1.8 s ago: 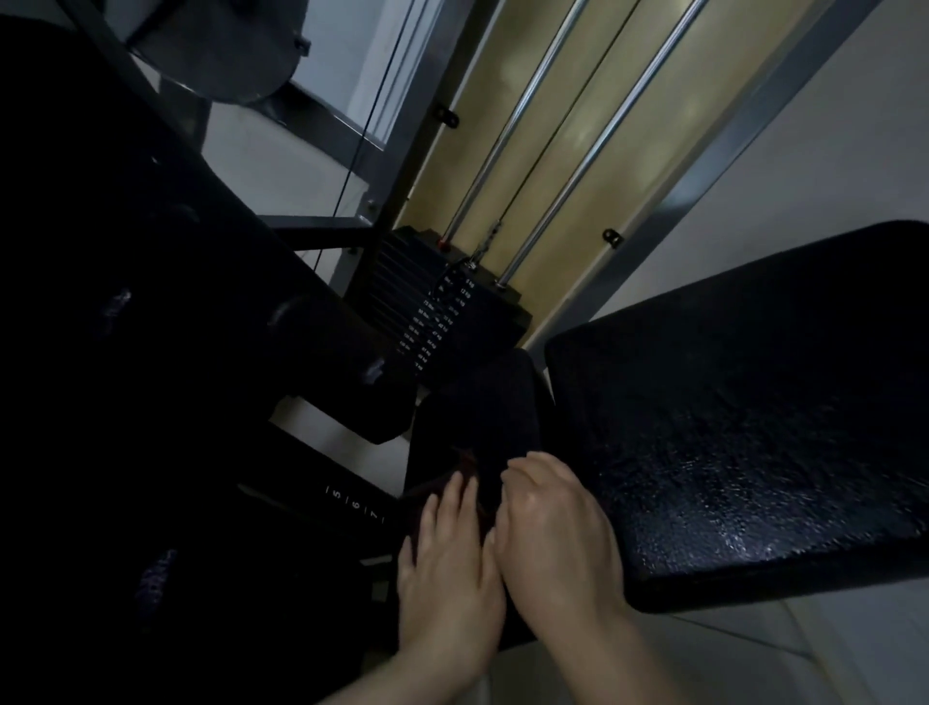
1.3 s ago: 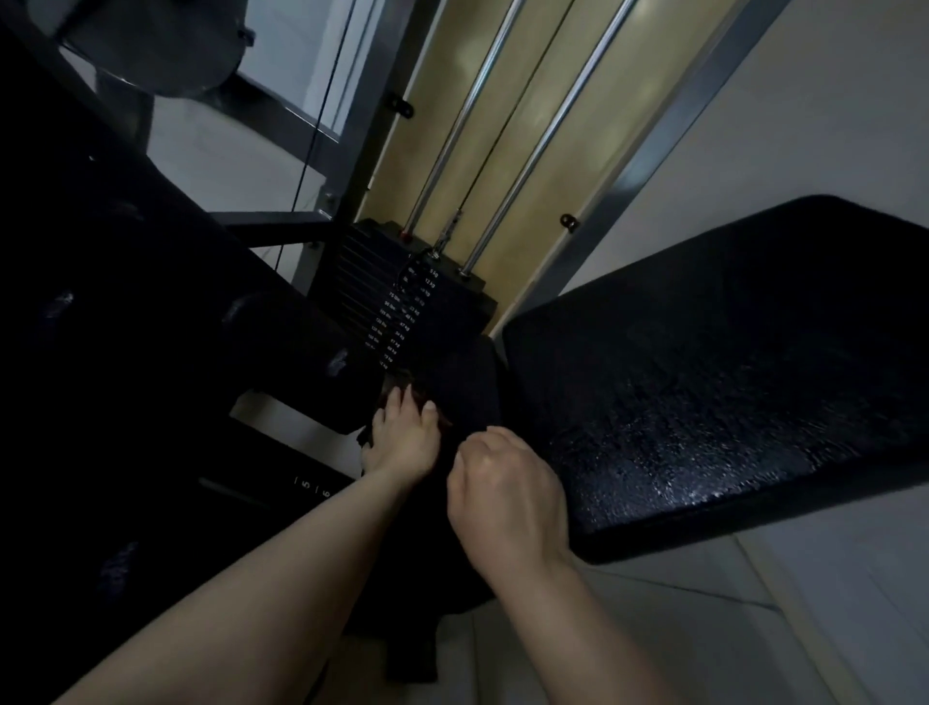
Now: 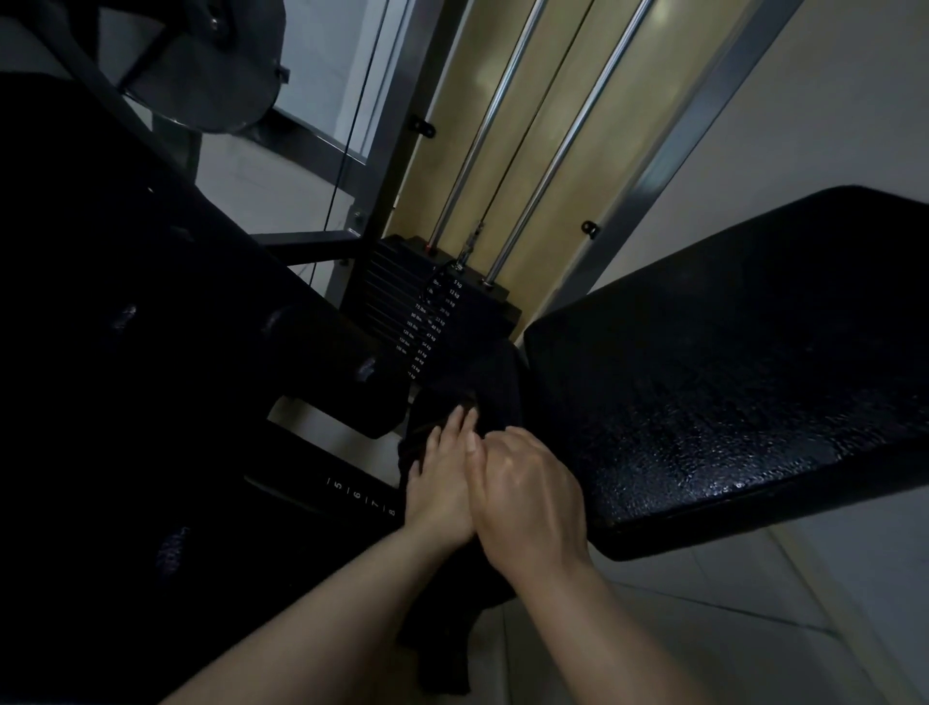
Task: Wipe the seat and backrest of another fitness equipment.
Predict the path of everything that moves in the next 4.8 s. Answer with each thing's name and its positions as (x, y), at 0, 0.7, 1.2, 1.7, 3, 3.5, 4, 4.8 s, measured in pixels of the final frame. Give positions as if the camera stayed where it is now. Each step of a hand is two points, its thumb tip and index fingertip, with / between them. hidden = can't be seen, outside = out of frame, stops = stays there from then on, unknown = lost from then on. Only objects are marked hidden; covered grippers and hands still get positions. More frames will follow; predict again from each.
dark brown cleaning cloth: (447, 422) (437, 460) (463, 468) (441, 442) (393, 359) (376, 379) (397, 363) (386, 357)
left hand: (504, 453)/(470, 399) (419, 451)/(446, 439) (395, 415)/(387, 410) (304, 371)/(309, 325) (291, 383)/(296, 347) (270, 355)/(265, 326) (264, 369)/(261, 336) (268, 360)/(267, 331)
right hand: (475, 429)/(479, 473) (444, 445)/(429, 407) (395, 583)/(410, 487) (411, 488)/(403, 457) (369, 347)/(390, 349) (346, 382)/(368, 372) (394, 351)/(393, 370) (376, 340)/(378, 352)

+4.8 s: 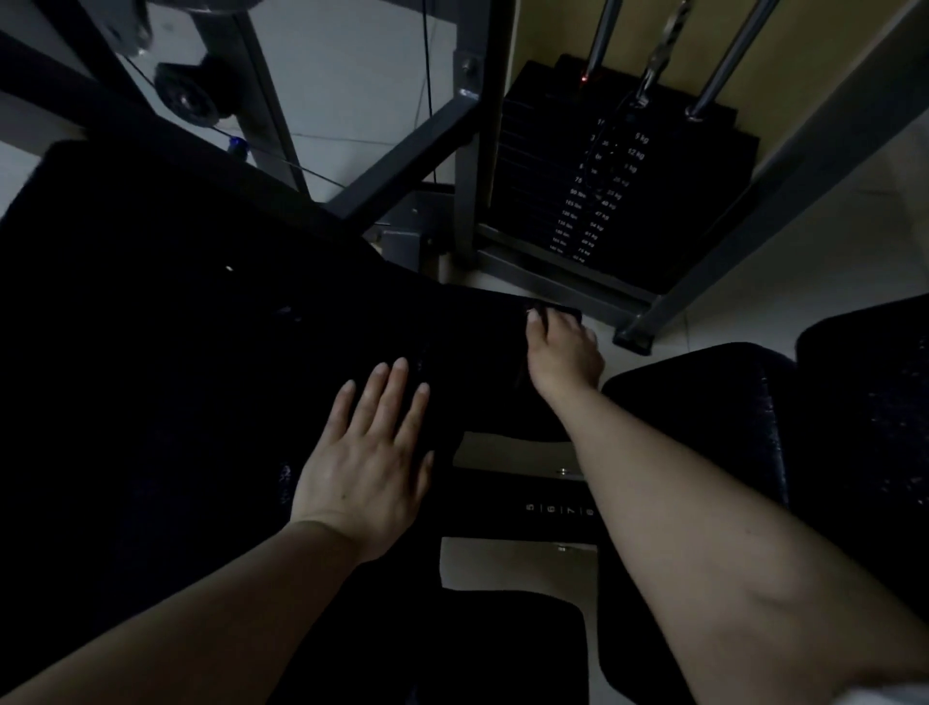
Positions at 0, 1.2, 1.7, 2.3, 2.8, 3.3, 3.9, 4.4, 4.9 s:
dark brown cleaning cloth: (552, 326) (556, 340) (538, 350) (498, 377) (462, 303) (397, 351) (384, 423) (423, 332) (408, 462)
left hand: (426, 449)/(412, 387) (428, 447)/(410, 389) (428, 445)/(412, 387) (396, 470)/(380, 413) (383, 486)/(368, 425) (306, 514)/(318, 460) (317, 500)/(320, 464) (318, 497)/(320, 456) (323, 495)/(320, 458)
right hand: (536, 313)/(539, 312) (527, 345)/(558, 320) (503, 349)/(524, 320) (474, 415)/(478, 370) (460, 312)/(467, 282) (372, 384)/(385, 324) (358, 486)/(361, 419) (394, 354)/(409, 308) (365, 510)/(379, 459)

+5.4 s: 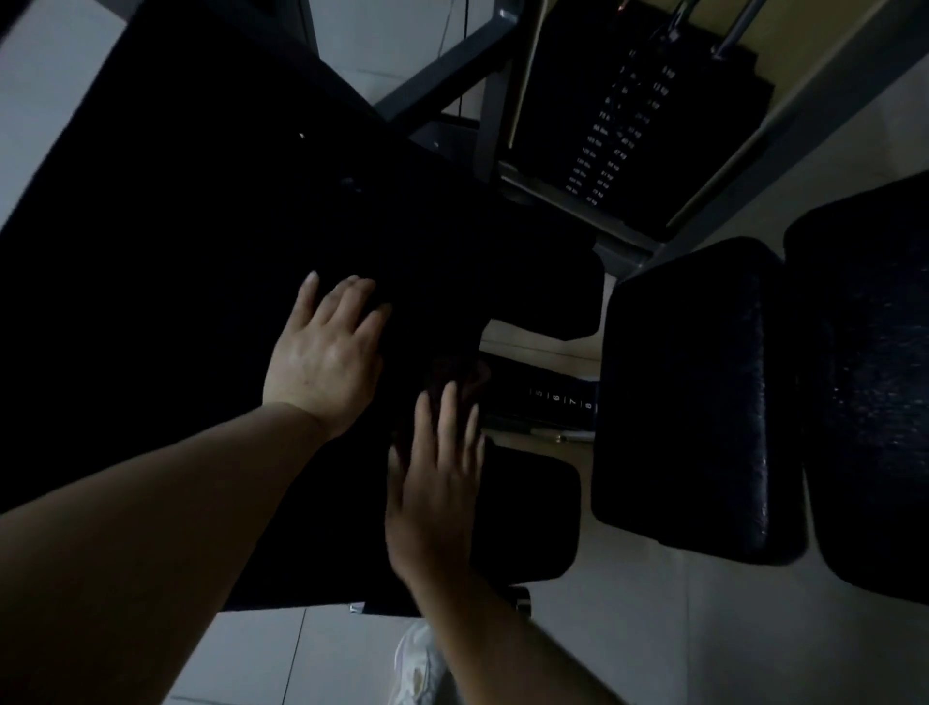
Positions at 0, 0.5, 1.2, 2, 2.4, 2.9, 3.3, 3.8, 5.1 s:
dark brown cleaning cloth: (447, 395) (462, 279) (495, 429) (538, 446) (534, 427) (532, 526) (546, 436) (487, 526) (369, 473)
left hand: (379, 345)/(369, 312) (382, 373)/(373, 331) (403, 402)/(407, 365) (443, 519)/(445, 478) (444, 517)/(445, 478) (444, 517)/(441, 482) (447, 513)/(447, 476) (426, 490)/(435, 453) (301, 348)/(307, 310)
right hand: (392, 442)/(420, 395) (428, 312)/(451, 271) (476, 424)/(486, 415) (523, 472)/(531, 454) (513, 418)/(514, 429) (485, 561)/(506, 518) (525, 414)/(527, 430) (444, 577)/(454, 527) (289, 538)/(333, 487)

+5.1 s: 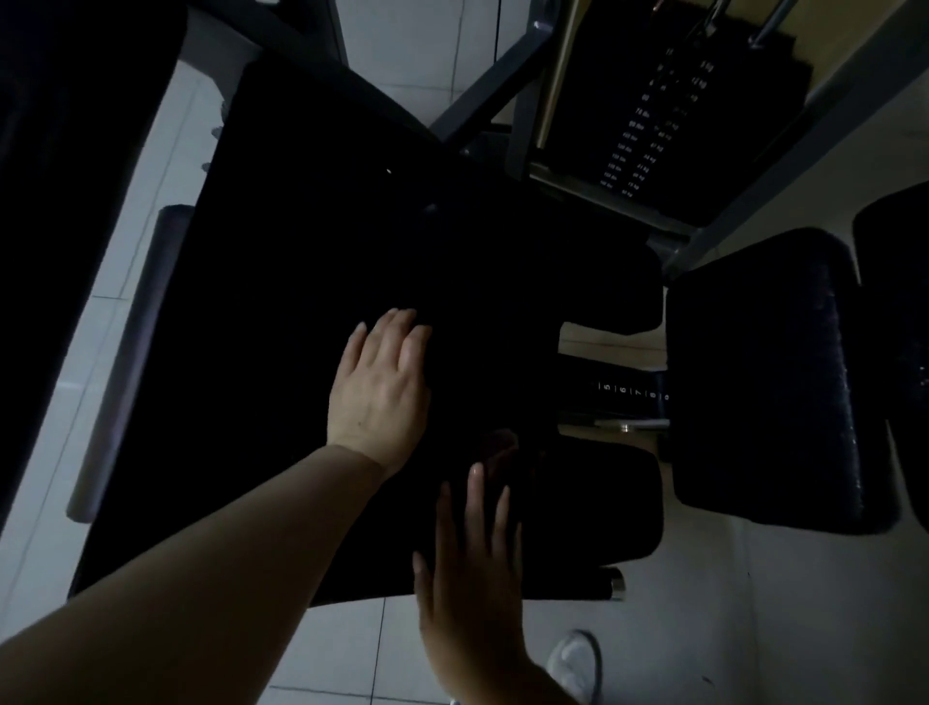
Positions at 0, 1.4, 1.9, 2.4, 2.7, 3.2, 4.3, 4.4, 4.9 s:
dark brown cleaning cloth: (479, 472) (482, 213) (449, 191) (463, 376) (454, 233) (465, 326) (414, 259) (392, 277) (401, 163)
left hand: (417, 366)/(411, 331) (404, 335)/(400, 299) (406, 335)/(398, 300) (397, 323)/(393, 303) (395, 324)/(393, 297) (391, 322)/(393, 288) (458, 323)/(458, 264) (435, 339)/(423, 288) (452, 205)/(442, 155)
right hand: (424, 533)/(445, 487) (445, 235)/(468, 202) (427, 207)/(434, 172) (407, 415)/(427, 377) (437, 245)/(444, 218) (448, 355)/(435, 332) (518, 271)/(536, 242) (506, 266)/(530, 246) (507, 273)/(529, 262)

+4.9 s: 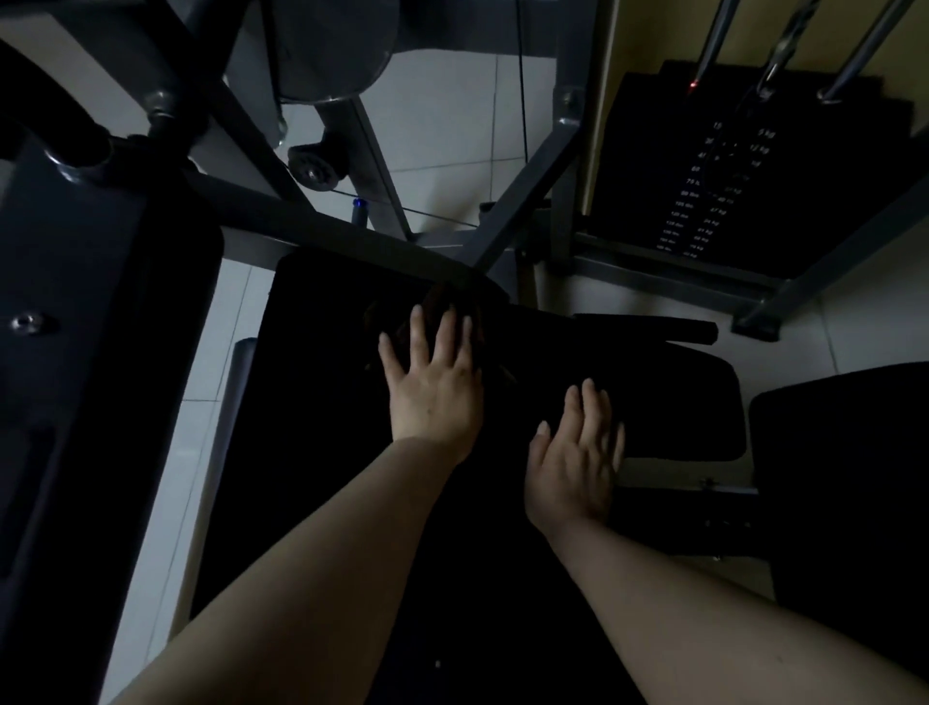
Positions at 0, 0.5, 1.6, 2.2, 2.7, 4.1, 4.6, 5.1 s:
dark brown cleaning cloth: (424, 329) (434, 343) (421, 470) (452, 287) (391, 386) (341, 273) (350, 403) (318, 355)
left hand: (479, 363)/(466, 310) (476, 385)/(464, 332) (477, 549)/(457, 490) (512, 315)/(482, 290) (452, 427)/(409, 362) (380, 289)/(356, 245) (392, 426)/(348, 386) (375, 355)/(321, 315)
right hand: (548, 425)/(574, 397) (540, 399)/(558, 377) (542, 401)/(558, 367) stops

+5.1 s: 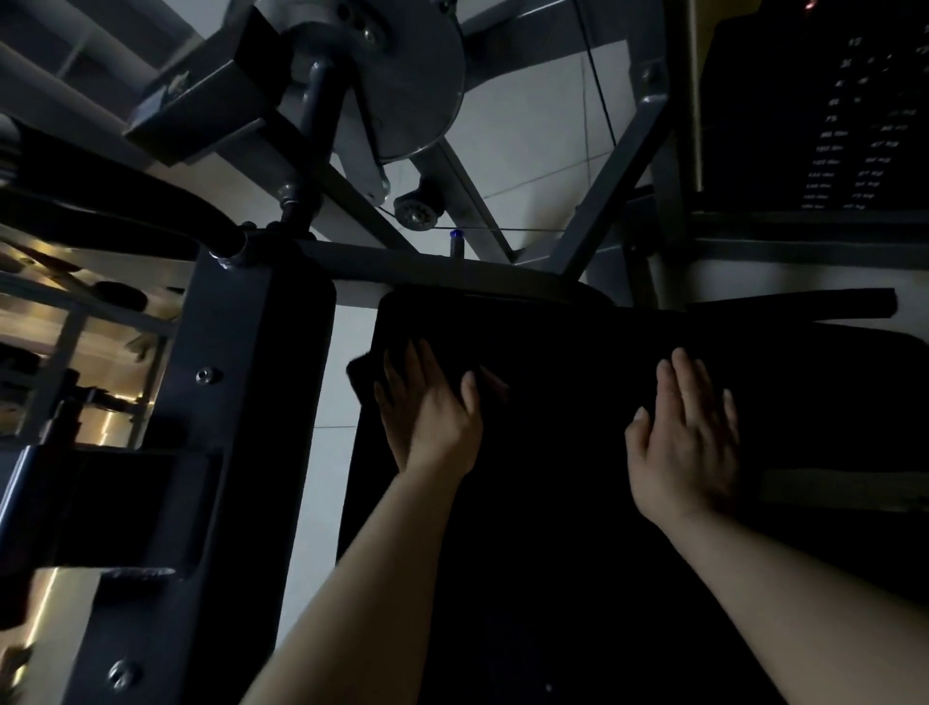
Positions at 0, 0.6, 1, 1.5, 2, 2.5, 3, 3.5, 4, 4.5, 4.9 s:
dark brown cleaning cloth: (415, 378) (411, 325) (415, 426) (408, 366) (438, 525) (413, 398) (410, 543) (406, 511) (451, 420) (486, 628) (456, 478)
left hand: (465, 373)/(416, 342) (444, 323)/(388, 303) (469, 424)/(411, 393) (449, 360)/(387, 337) (479, 541)/(435, 500) (459, 392)/(405, 358) (471, 545)/(418, 499) (460, 521)/(400, 483) (495, 423)/(446, 388) outside/(513, 641) (521, 507)/(462, 451)
right hand: (642, 409)/(665, 368) (643, 409)/(663, 370) (643, 407)/(664, 367) (642, 404)/(663, 355) (610, 458)/(621, 411) (570, 506)/(587, 456) stops

